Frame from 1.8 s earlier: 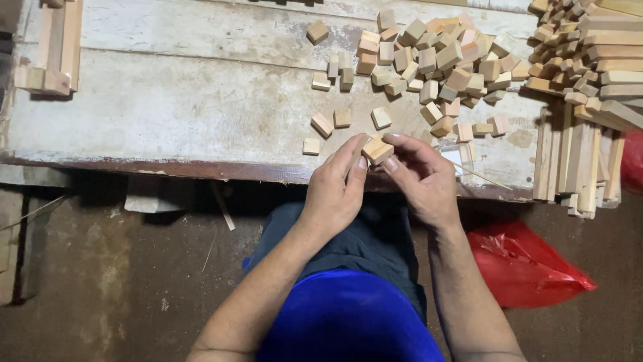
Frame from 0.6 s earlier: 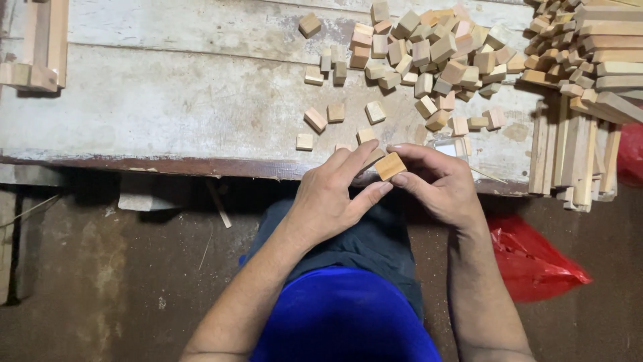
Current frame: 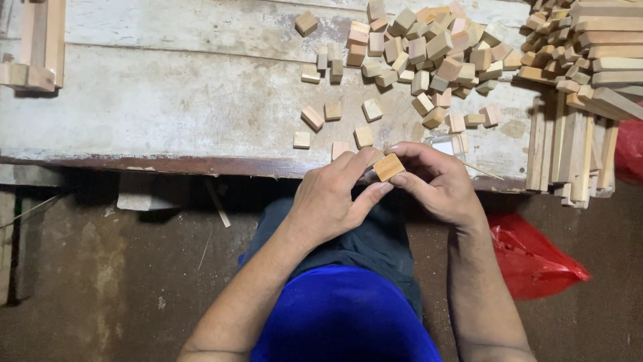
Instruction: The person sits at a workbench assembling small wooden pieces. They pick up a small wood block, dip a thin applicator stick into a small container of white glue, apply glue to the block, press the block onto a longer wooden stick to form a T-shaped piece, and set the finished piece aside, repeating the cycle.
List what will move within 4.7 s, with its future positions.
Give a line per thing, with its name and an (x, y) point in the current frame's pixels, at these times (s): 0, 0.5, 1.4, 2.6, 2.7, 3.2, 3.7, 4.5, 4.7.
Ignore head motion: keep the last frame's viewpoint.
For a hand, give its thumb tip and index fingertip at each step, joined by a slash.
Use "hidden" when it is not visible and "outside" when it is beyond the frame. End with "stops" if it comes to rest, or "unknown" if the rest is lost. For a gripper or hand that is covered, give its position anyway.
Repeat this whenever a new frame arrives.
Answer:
long wooden stick: hidden hidden (344, 215) (344, 221) (346, 222) (350, 224) (346, 219) (346, 222) (344, 247)
small orange-brown wood block: (389, 168) (390, 167) (389, 180) (392, 187) (393, 188) (394, 186) (389, 176) (320, 190) (307, 242)
left hand: (387, 188)/(381, 152) (389, 187)/(382, 155) (373, 176)/(383, 182) (378, 182)/(384, 193) (380, 184)/(386, 195) (380, 182)/(387, 195) (368, 191)/(389, 188) (300, 177)/(336, 176) (348, 209)/(354, 222)
right hand: (395, 176)/(393, 150) (395, 174)/(392, 152) (394, 188)/(387, 167) (398, 195)/(385, 168) (399, 197)/(386, 168) (392, 198)/(378, 174) (391, 183)/(374, 166) (349, 235)/(355, 233) (352, 258)/(364, 253)

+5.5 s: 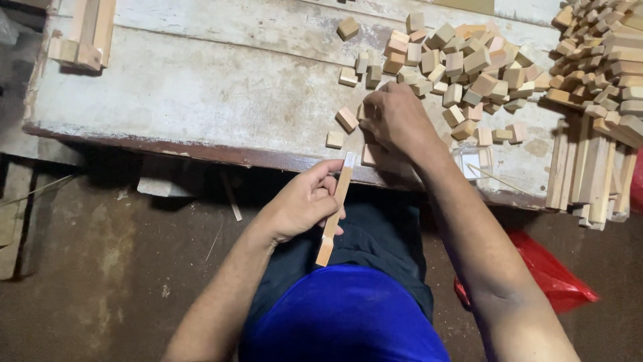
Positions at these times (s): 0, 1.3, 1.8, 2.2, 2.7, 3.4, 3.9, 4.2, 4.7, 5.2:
long wooden stick: (338, 204) (353, 211) (362, 208) (364, 207) (366, 208) (369, 209) (370, 210) (363, 230) stops
small orange-brown wood block: (325, 252) (334, 257) (337, 260) (336, 262) (338, 262) (340, 263) (342, 264) (346, 272) (353, 278) (354, 278)
small pale wood block: (364, 113) (407, 185) (395, 188) (394, 189) (396, 191) (400, 191) (401, 193) stops
left hand: (339, 208)/(351, 170) (370, 190)/(374, 169) (395, 208)/(387, 171) (399, 203)/(391, 175) (404, 205)/(396, 174) (405, 208)/(396, 176) (404, 208)/(398, 178) (385, 187)/(396, 193) (391, 192)/(401, 202) (392, 190)/(400, 203)
right hand: (369, 129)/(370, 111) (416, 189)/(409, 169) (402, 195)/(400, 172) (401, 195)/(400, 172) (405, 197)/(399, 177) (412, 198)/(402, 179) (406, 196)/(395, 175) (406, 200)/(393, 181) (410, 197)/(397, 179) (408, 204)/(393, 179)

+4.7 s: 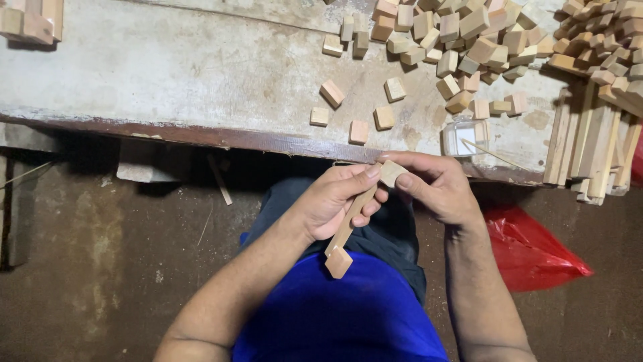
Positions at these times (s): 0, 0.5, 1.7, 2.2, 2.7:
long wooden stick: (353, 212) (353, 212) (354, 197) (352, 197) (359, 200)
small orange-brown wood block: (339, 262) (340, 262) (350, 247) (347, 247) (358, 254)
small pale wood block: (392, 174) (392, 173) (372, 139) stops
left hand: (378, 170)/(389, 181) (379, 169)/(388, 183) (360, 144)/(378, 149) (358, 144)/(374, 148) (364, 161)/(382, 163)
right hand: (398, 176)/(385, 156) (396, 183)/(381, 157) (373, 139)/(371, 151) (373, 140)/(374, 153) (376, 141)/(384, 156)

